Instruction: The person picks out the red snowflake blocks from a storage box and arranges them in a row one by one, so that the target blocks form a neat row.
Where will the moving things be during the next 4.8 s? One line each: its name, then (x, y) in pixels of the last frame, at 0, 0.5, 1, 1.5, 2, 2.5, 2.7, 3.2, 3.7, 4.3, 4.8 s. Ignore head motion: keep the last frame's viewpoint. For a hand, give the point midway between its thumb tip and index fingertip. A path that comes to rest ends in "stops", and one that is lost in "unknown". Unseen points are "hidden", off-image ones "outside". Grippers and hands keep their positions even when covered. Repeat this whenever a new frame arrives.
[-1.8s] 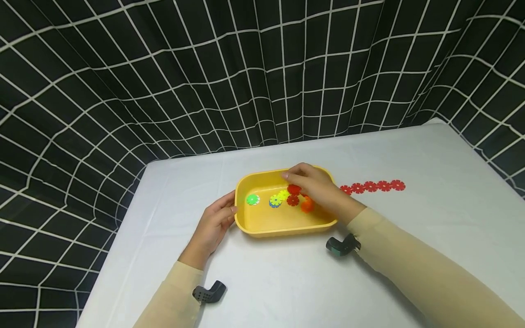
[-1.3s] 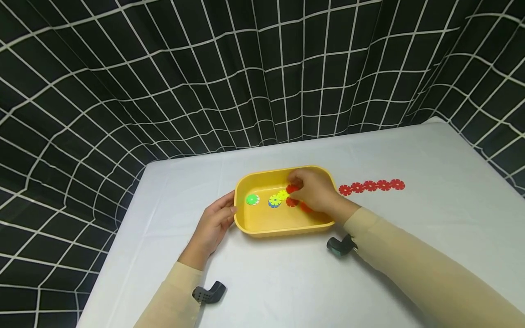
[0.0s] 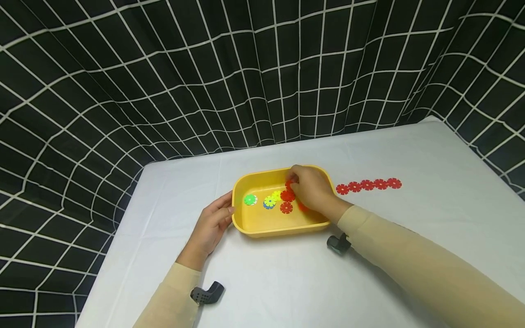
red snowflake block: (290, 185) (285, 184) (285, 178) (290, 171) (310, 168) (331, 170) (342, 171) (378, 167) (408, 167) (410, 179) (408, 181)
right hand: (295, 183) (289, 181) (290, 174) (295, 167) (314, 164) (337, 167) (348, 167) (384, 162) (412, 163) (419, 171) (416, 175)

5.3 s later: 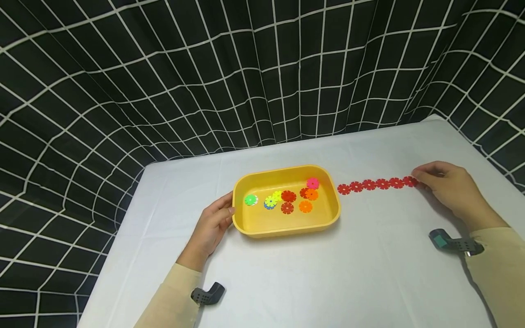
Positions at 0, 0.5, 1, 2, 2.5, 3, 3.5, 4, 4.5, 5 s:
red snowflake block: (304, 192) (304, 192) (304, 192) (304, 192) (298, 195) (291, 197) (291, 196) (287, 195) (283, 189) (284, 185)
right hand: (422, 171) (406, 157) (367, 161) (295, 169) (288, 185) (291, 198) (294, 197) (292, 193) (291, 186) (291, 183)

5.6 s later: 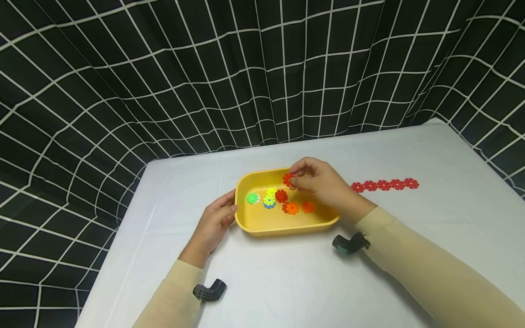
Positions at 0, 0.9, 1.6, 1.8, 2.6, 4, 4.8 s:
red snowflake block: (290, 180) (325, 174) (365, 174) (374, 172) (421, 171) (426, 181) (426, 182)
right hand: (295, 177) (330, 171) (372, 172) (381, 170) (426, 166) (436, 174) (442, 167)

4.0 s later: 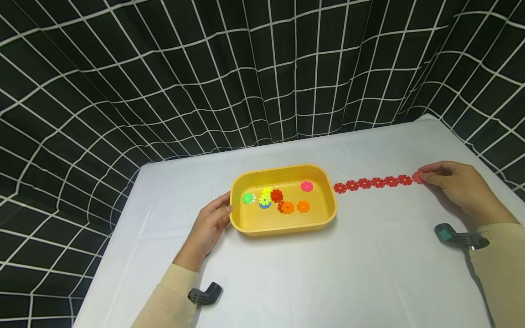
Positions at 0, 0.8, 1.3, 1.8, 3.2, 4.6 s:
right hand: (429, 170) (435, 162) (437, 151) (424, 149) (362, 167) (275, 178)

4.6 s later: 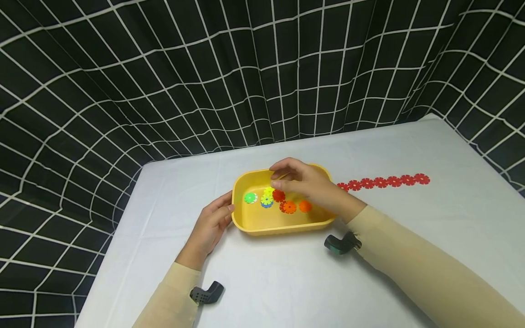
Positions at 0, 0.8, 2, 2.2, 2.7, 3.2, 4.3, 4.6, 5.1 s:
red snowflake block: (284, 207) (284, 207) (292, 202) (292, 199) (291, 197) (291, 195) (282, 188) (283, 185) (286, 182)
right hand: (277, 178) (284, 205) (295, 202) (295, 194) (293, 200) (294, 197) (289, 186) (289, 182) (292, 180)

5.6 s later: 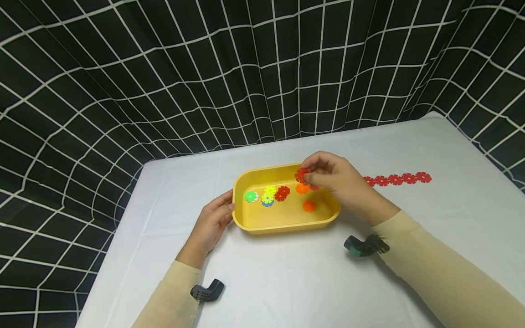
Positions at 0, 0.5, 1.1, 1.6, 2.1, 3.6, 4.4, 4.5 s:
red snowflake block: (302, 176) (325, 173) (356, 172) (381, 163) (406, 159) (438, 174) stops
right hand: (308, 173) (331, 170) (360, 168) (388, 161) (410, 155) (448, 168) stops

